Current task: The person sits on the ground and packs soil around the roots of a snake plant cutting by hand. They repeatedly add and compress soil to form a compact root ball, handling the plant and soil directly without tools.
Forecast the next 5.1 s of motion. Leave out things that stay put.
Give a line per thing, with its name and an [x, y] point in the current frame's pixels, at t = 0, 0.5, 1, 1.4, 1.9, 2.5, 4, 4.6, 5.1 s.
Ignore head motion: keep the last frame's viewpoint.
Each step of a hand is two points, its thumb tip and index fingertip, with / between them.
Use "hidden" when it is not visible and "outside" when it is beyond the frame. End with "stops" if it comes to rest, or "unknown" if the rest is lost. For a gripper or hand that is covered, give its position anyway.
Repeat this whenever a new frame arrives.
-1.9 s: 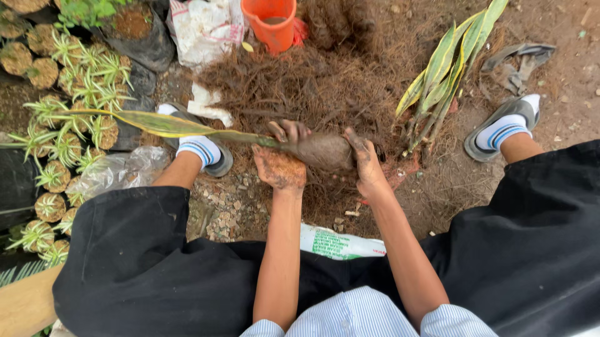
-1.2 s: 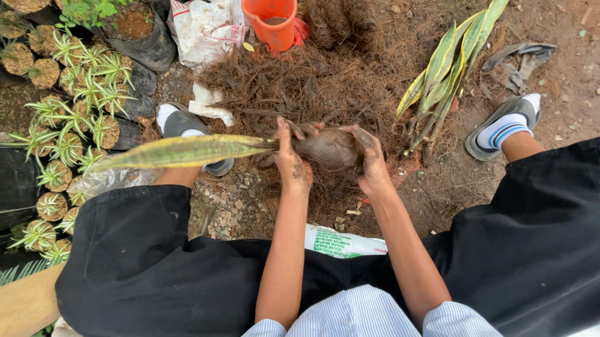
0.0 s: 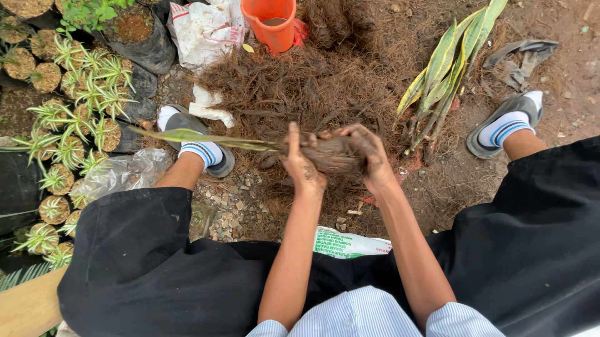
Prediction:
snake plant cutting with soil root ball: [335, 155] [324, 155] [328, 154] [327, 148] [316, 144] [321, 146] [333, 160] stops
left hand: [291, 126]/[300, 139] [278, 115]/[287, 129] [317, 129]/[301, 125] [333, 131]/[320, 124] [315, 126]/[305, 115] [320, 128]/[315, 124] [270, 127]/[289, 146] [259, 130]/[275, 151] [273, 128]/[281, 142]
right hand: [366, 146]/[341, 135] [325, 156]/[329, 138] [359, 138]/[337, 134] [340, 146]/[351, 133] [345, 150]/[338, 125] [347, 153]/[341, 136] [368, 121]/[342, 132] [357, 126]/[334, 137] [358, 128]/[343, 134]

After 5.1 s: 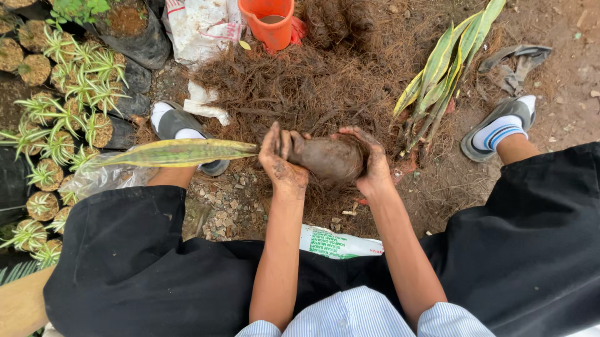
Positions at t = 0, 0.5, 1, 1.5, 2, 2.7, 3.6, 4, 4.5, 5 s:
snake plant cutting with soil root ball: [328, 157] [325, 153] [328, 154] [337, 155] [332, 160] [326, 152] [338, 162] [348, 155] [343, 155] [325, 146]
left hand: [271, 127]/[280, 142] [275, 126]/[290, 137] [291, 124]/[296, 137] [284, 124]/[294, 135] [272, 128]/[281, 143] [285, 126]/[292, 131] [286, 125]/[299, 145] [292, 123]/[312, 141] [310, 126]/[309, 129] [324, 131]/[314, 126]
right hand: [358, 129]/[342, 134] [357, 131]/[341, 133] [372, 121]/[348, 132] [377, 119]/[348, 133] [365, 125]/[341, 142] [355, 129]/[343, 139] [368, 125]/[347, 138] [383, 126]/[369, 134] [371, 128]/[358, 134] [358, 144]/[343, 145]

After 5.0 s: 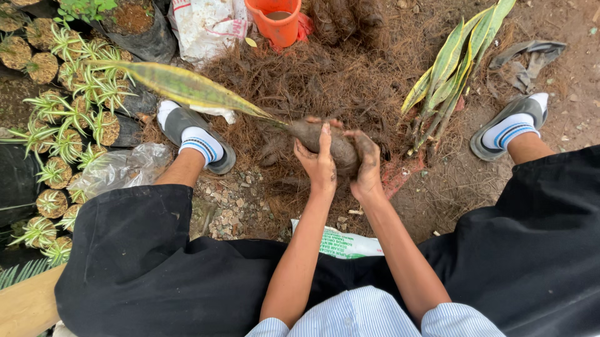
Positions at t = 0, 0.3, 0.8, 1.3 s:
right hand: [364, 143]/[348, 144] [348, 142]/[357, 142] [353, 138]/[351, 155] [356, 150]/[348, 141]

